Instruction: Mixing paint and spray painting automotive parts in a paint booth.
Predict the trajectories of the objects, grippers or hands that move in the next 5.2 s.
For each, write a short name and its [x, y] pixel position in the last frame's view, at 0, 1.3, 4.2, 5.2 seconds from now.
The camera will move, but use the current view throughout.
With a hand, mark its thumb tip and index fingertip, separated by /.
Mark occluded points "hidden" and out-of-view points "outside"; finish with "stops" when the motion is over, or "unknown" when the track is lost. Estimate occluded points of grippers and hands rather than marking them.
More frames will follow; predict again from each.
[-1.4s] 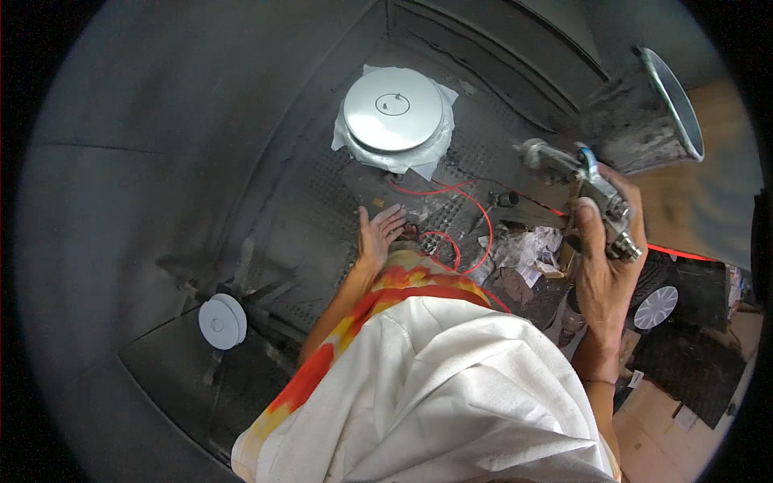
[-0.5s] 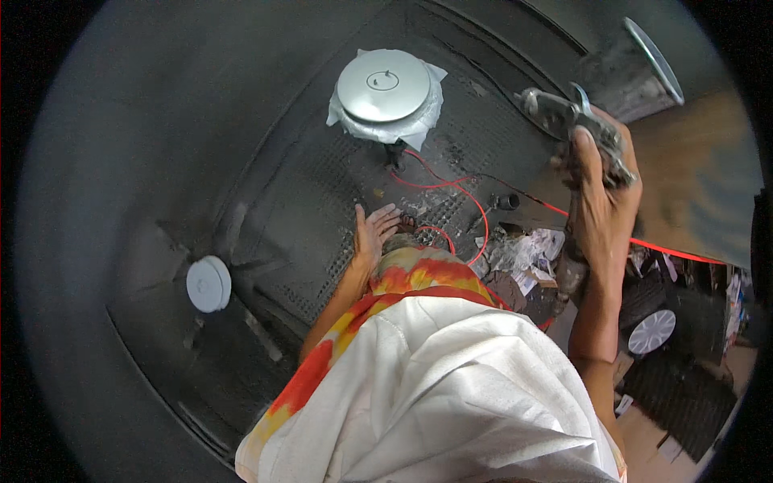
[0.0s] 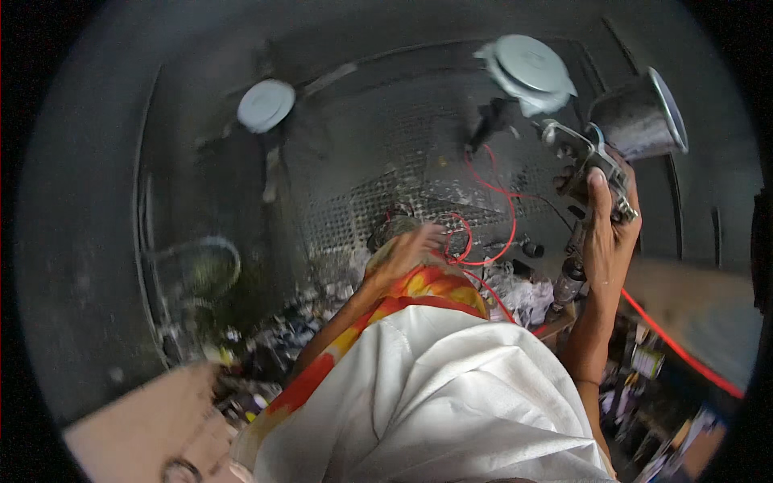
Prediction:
metal spray gun with paint cup: [601, 155] [584, 308] [522, 425] [547, 426]
round silver wheel center cap: [530, 64] [530, 64] [645, 431] [671, 355]
left hand: [429, 226]/[443, 230] [534, 70]/[535, 72] [650, 374]/[649, 371] [662, 331]/[662, 329]
right hand: [595, 167]/[595, 152] [554, 332]/[571, 313] [501, 422]/[517, 422] [542, 417]/[549, 421]

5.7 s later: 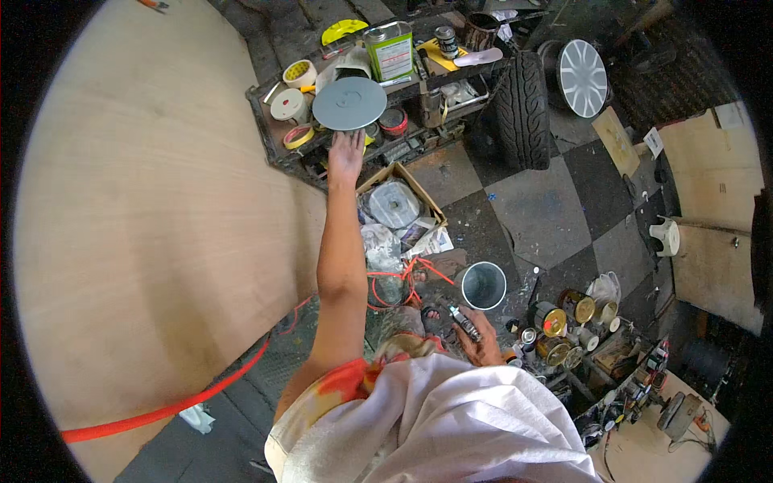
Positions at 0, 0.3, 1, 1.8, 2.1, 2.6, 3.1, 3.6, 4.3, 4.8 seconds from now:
metal spray gun with paint cup: [472, 307] [471, 306] [467, 305] [425, 343] [380, 391] [347, 424] [316, 450] [299, 466] outside outside
round silver wheel center cap: [349, 103] [336, 87] [350, 101] stops
left hand: [337, 130]/[341, 121] [327, 118]/[330, 108] [340, 124]/[346, 119] [378, 376]/[379, 376] [397, 407]/[399, 408] [329, 476]/[337, 470] outside/[315, 482] outside outside outside/[294, 471]
right hand: [458, 328]/[463, 310] [457, 327]/[462, 310] [454, 327]/[458, 309] [434, 367]/[427, 351] [399, 413]/[384, 401] [369, 433]/[355, 429] [339, 457]/[324, 453] [322, 475]/[309, 469] outside outside

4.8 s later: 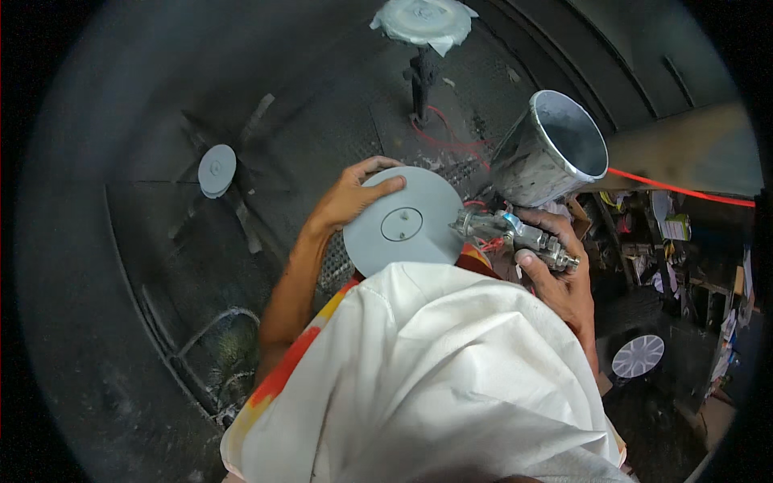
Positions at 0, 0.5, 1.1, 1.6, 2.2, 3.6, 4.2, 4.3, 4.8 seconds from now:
metal spray gun with paint cup: [525, 211] [522, 225] [524, 198] [507, 219] [525, 201] [522, 112] [585, 171] [574, 174] [563, 174]
round grey wheel center cap: [402, 223] [415, 229] [426, 230] [433, 223] [399, 165] [437, 42] stops
left hand: [403, 181]/[402, 168] [424, 233]/[408, 178] [429, 238]/[415, 171] [445, 229]/[434, 164] [396, 164]/[416, 172] [434, 41]/[431, 18] [361, 106]/[374, 119] [375, 118]/[389, 132] [398, 138]/[411, 158]
right hand: [517, 255]/[522, 215] [516, 272]/[517, 233] [519, 241]/[519, 206] [516, 265]/[511, 222] [531, 242]/[530, 203] [494, 140]/[514, 119] [566, 186]/[580, 173] [556, 191]/[571, 177] [542, 192]/[556, 177]

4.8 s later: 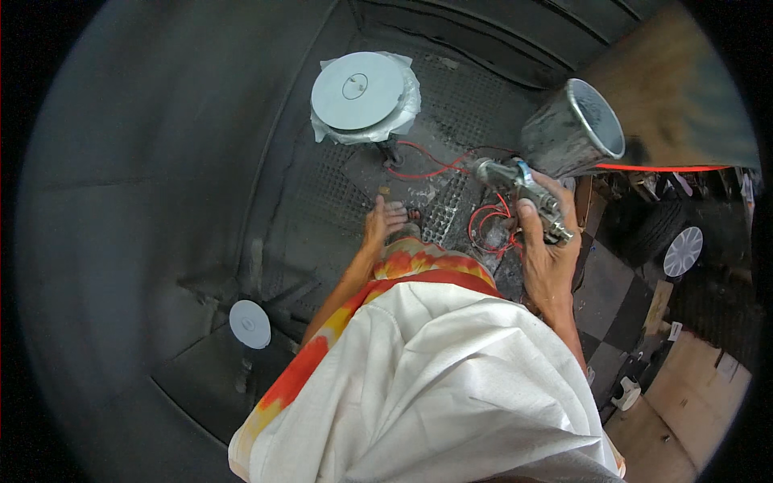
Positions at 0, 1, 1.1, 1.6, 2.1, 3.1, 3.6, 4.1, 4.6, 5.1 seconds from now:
metal spray gun with paint cup: [537, 176] [526, 164] [532, 155] [526, 157] [553, 144] [572, 133] [547, 145] [508, 153] [529, 133] [515, 106]
turntable covered in white paper: [366, 106] [376, 99] [374, 100] [381, 96] [375, 99] [378, 93] [372, 96] stops
left hand: [378, 192]/[398, 201] [296, 157]/[325, 141] [293, 162]/[321, 145] [349, 157]/[383, 140] [295, 142]/[323, 125] [328, 155]/[361, 142] [315, 176]/[346, 161] [353, 159]/[393, 147] [332, 157]/[367, 141] [300, 155]/[334, 142]
right hand: [526, 204]/[532, 180] [517, 192]/[520, 168] [524, 182]/[528, 160] [517, 185]/[520, 164] [535, 167]/[544, 147] [554, 156]/[560, 138] [531, 173]/[537, 152] [499, 183]/[504, 159] [510, 158]/[519, 138] [516, 137]/[516, 117]

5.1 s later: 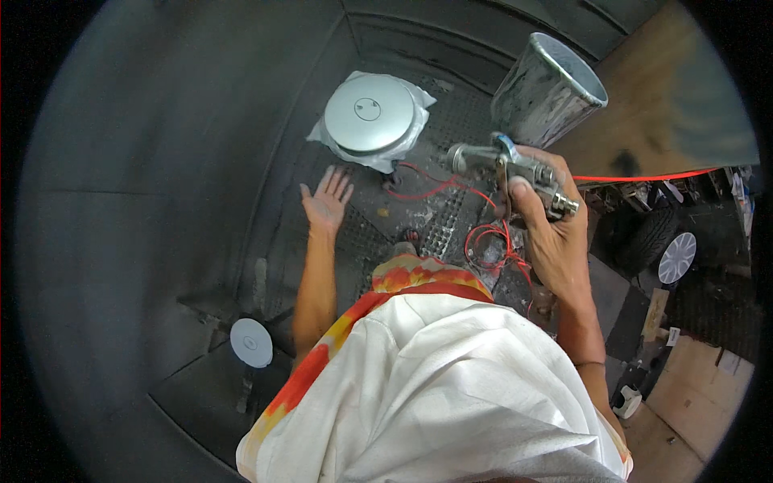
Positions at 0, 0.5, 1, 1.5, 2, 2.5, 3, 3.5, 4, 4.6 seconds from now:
metal spray gun with paint cup: [517, 150] [563, 121] [490, 108] [508, 96] [488, 82] [500, 81] [482, 137] [534, 108] [530, 113] [486, 172]
left hand: [299, 182]/[332, 168] [316, 175]/[351, 166] [328, 179]/[363, 172] [322, 174]/[356, 168] [339, 188]/[374, 186] [309, 161]/[342, 154] [364, 189]/[402, 190] [314, 170]/[345, 163] [319, 174]/[351, 164] [366, 197]/[402, 198]
right hand: [518, 182]/[517, 159] [562, 149]/[563, 127] [495, 134]/[498, 115] [509, 124]/[513, 105] [488, 110]/[491, 92] [501, 110]/[503, 92] [485, 159]/[492, 141] [529, 137]/[533, 119] [525, 140]/[528, 123] [486, 199]/[492, 172]

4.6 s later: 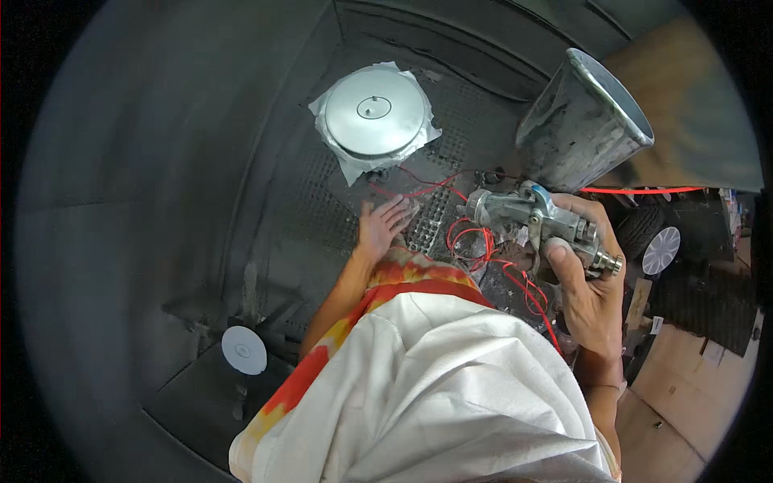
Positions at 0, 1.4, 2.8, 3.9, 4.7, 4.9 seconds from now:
metal spray gun with paint cup: [550, 203] [596, 176] [587, 171] [614, 177] [576, 180] [607, 173]
left hand: [361, 196]/[401, 196] [350, 193]/[388, 190] [283, 160]/[316, 145] [286, 161]/[318, 146] [338, 183]/[378, 174] [341, 181]/[382, 173]
right hand: [551, 235]/[553, 201] [580, 205]/[586, 180] [579, 204]/[578, 178] [605, 205]/[606, 182] [570, 212]/[574, 187] [596, 201]/[603, 176]

